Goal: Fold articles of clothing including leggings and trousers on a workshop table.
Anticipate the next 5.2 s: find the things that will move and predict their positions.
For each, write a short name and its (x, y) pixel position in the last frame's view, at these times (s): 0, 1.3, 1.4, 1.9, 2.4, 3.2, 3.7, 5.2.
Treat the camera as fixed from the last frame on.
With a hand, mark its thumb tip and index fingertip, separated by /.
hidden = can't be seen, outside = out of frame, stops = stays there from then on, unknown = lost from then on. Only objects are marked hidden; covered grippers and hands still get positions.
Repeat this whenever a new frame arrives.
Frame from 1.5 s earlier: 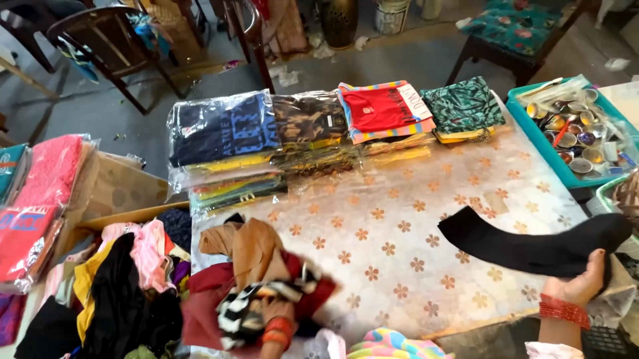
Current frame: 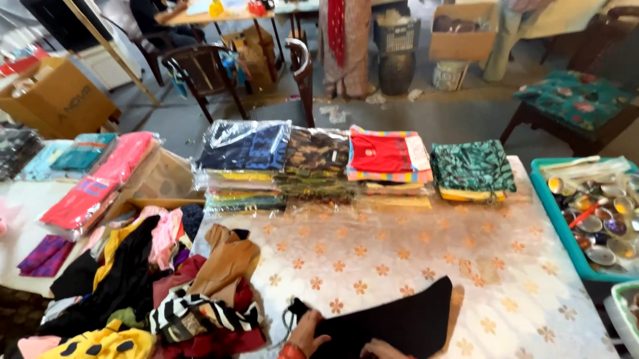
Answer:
black drawstring trousers: (374, 327) (315, 320) (298, 306) (300, 257) (304, 280) (328, 194) (327, 270) (340, 311)
left hand: (328, 335)/(323, 316) (280, 284)/(280, 278) (271, 257)/(272, 255) (266, 187)/(269, 197) (285, 211)/(288, 221) (251, 164)/(240, 132) (268, 276)/(258, 261) (263, 298)/(269, 288)
right hand: (366, 358)/(363, 355) (420, 317)/(416, 314) (421, 308)/(417, 308) (369, 337)/(385, 319) (366, 301)/(384, 275) (468, 230)/(463, 226) (456, 281)/(450, 272) (459, 314)/(459, 302)

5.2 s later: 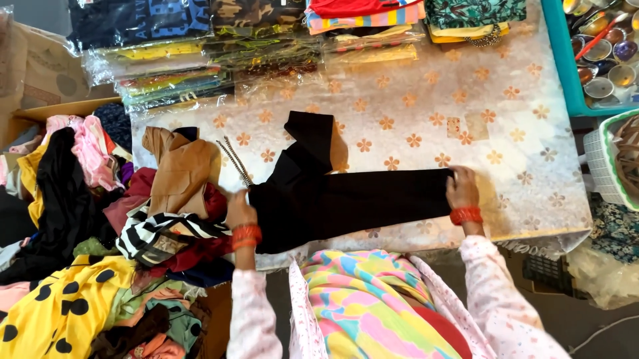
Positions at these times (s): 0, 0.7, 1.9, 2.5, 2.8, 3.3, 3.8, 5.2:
black drawstring trousers: (329, 199) (338, 197) (329, 186) (334, 199) (341, 196) (339, 200) (343, 199) (345, 203)
left hand: (244, 203)/(248, 191) (268, 194)/(268, 193) (283, 225)/(286, 218) (330, 165)/(331, 144) (321, 147)/(318, 141) (259, 246)/(264, 238) (330, 184)/(331, 175) (290, 184)/(269, 178)
right hand: (450, 178)/(451, 167) (437, 173)/(439, 164) (436, 179)/(458, 172) (439, 191)/(461, 192) (441, 194)/(463, 192) (439, 194)/(460, 192) (360, 201)/(360, 181) (429, 182)/(453, 166)

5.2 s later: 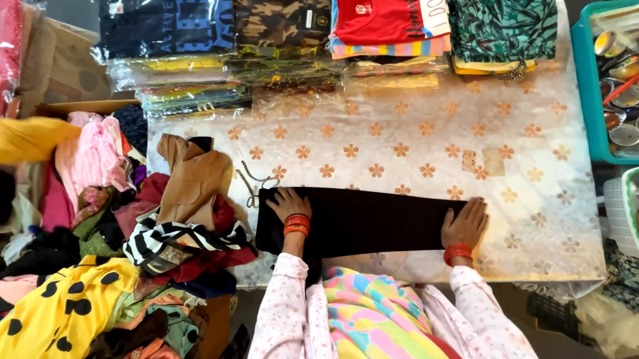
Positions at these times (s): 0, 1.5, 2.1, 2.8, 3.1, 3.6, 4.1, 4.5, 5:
left hand: (306, 196)/(285, 187) (327, 240)/(328, 223) (303, 264)/(305, 264) (283, 245)/(279, 229) (281, 244)/(276, 227) (280, 241)/(276, 227) (288, 244)/(282, 234) (276, 243)/(279, 244) (288, 249)/(289, 240)
right hand: (447, 209)/(474, 196) (460, 199)/(484, 187) (391, 223)/(392, 210) (388, 234)/(397, 218) (401, 213)/(405, 208) (462, 211)/(474, 207) (470, 215)/(481, 207) (485, 213)/(497, 205) (470, 227)/(483, 219)

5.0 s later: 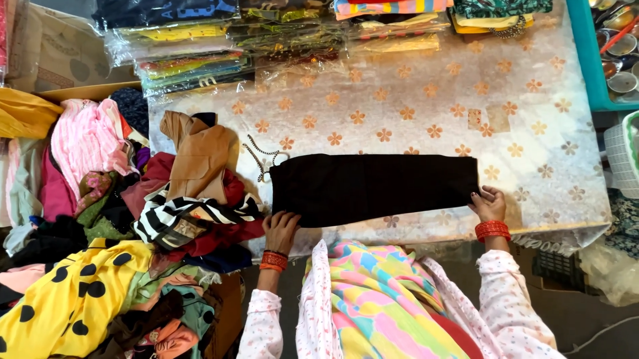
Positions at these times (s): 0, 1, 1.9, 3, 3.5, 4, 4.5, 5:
black drawstring trousers: (364, 187) (370, 187) (373, 189) (368, 190) (367, 190) (369, 188) (375, 179) (368, 208)
left hand: (297, 226)/(298, 217) (312, 200)/(315, 191) (353, 189)/(349, 168) (344, 208)/(341, 185) (305, 215)/(294, 193) (287, 226)/(296, 211) (296, 191)/(295, 191) (276, 217)/(279, 208)
right hand: (474, 194)/(485, 186) (471, 178)/(484, 174) (363, 200)/(366, 172) (383, 199)/(390, 174) (462, 180)/(481, 161) (390, 224)/(394, 197) (413, 207)/(412, 185) (482, 194)/(483, 187)

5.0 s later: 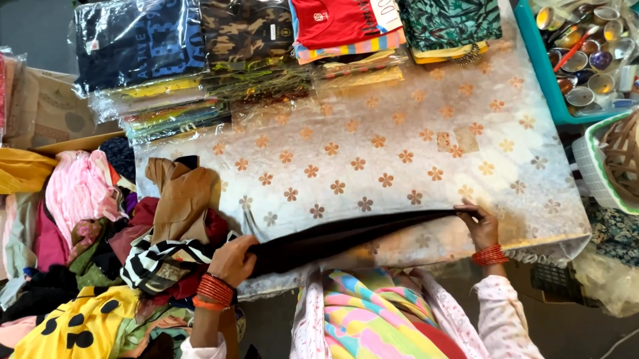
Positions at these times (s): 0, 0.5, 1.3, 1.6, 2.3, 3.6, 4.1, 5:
black drawstring trousers: (344, 234) (346, 205) (343, 205) (346, 206) (344, 206) (352, 201) (344, 205) (346, 202)
left hand: (252, 251)/(256, 242) (264, 189)/(265, 184) (295, 199)/(283, 181) (285, 199)/(274, 181) (301, 227)/(290, 208) (286, 183)/(279, 166) (338, 218)/(330, 195) (308, 208)/(296, 189)
right hand: (457, 211)/(457, 205) (434, 172)/(443, 171) (397, 188)/(408, 166) (433, 170)/(456, 155) (401, 203)/(412, 182) (439, 163)/(460, 145) (346, 217)/(351, 191) (379, 198)/(397, 173)

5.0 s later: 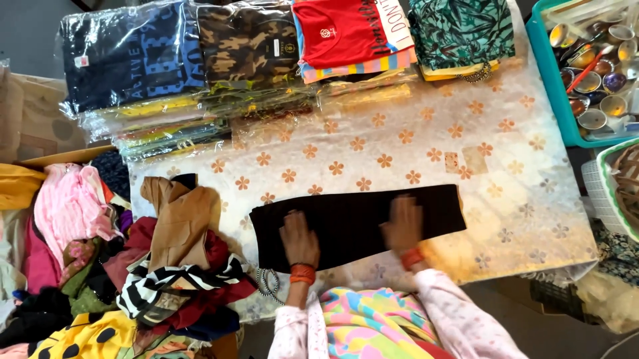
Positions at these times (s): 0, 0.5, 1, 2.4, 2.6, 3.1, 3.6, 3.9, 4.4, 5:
black drawstring trousers: (352, 226) (352, 225) (354, 222) (355, 214) (354, 223) (360, 226) (366, 226) (362, 226) stops
left hand: (314, 232)/(300, 213) (290, 205)/(279, 186) (275, 207)/(272, 194) (269, 258)/(276, 253) (268, 270)/(277, 264) (344, 225)/(339, 206) (309, 219)/(295, 202) (318, 218)/(304, 201) (302, 250)/(285, 233) (342, 227)/(334, 207)
right hand: (386, 221)/(405, 197) (432, 185)/(447, 164) (434, 191)/(442, 167) (462, 213)/(458, 214) (461, 223)/(456, 221) (357, 236)/(359, 212) (453, 194)/(471, 175) (431, 197)/(460, 182) (431, 213)/(449, 194) (363, 232)/(370, 205)

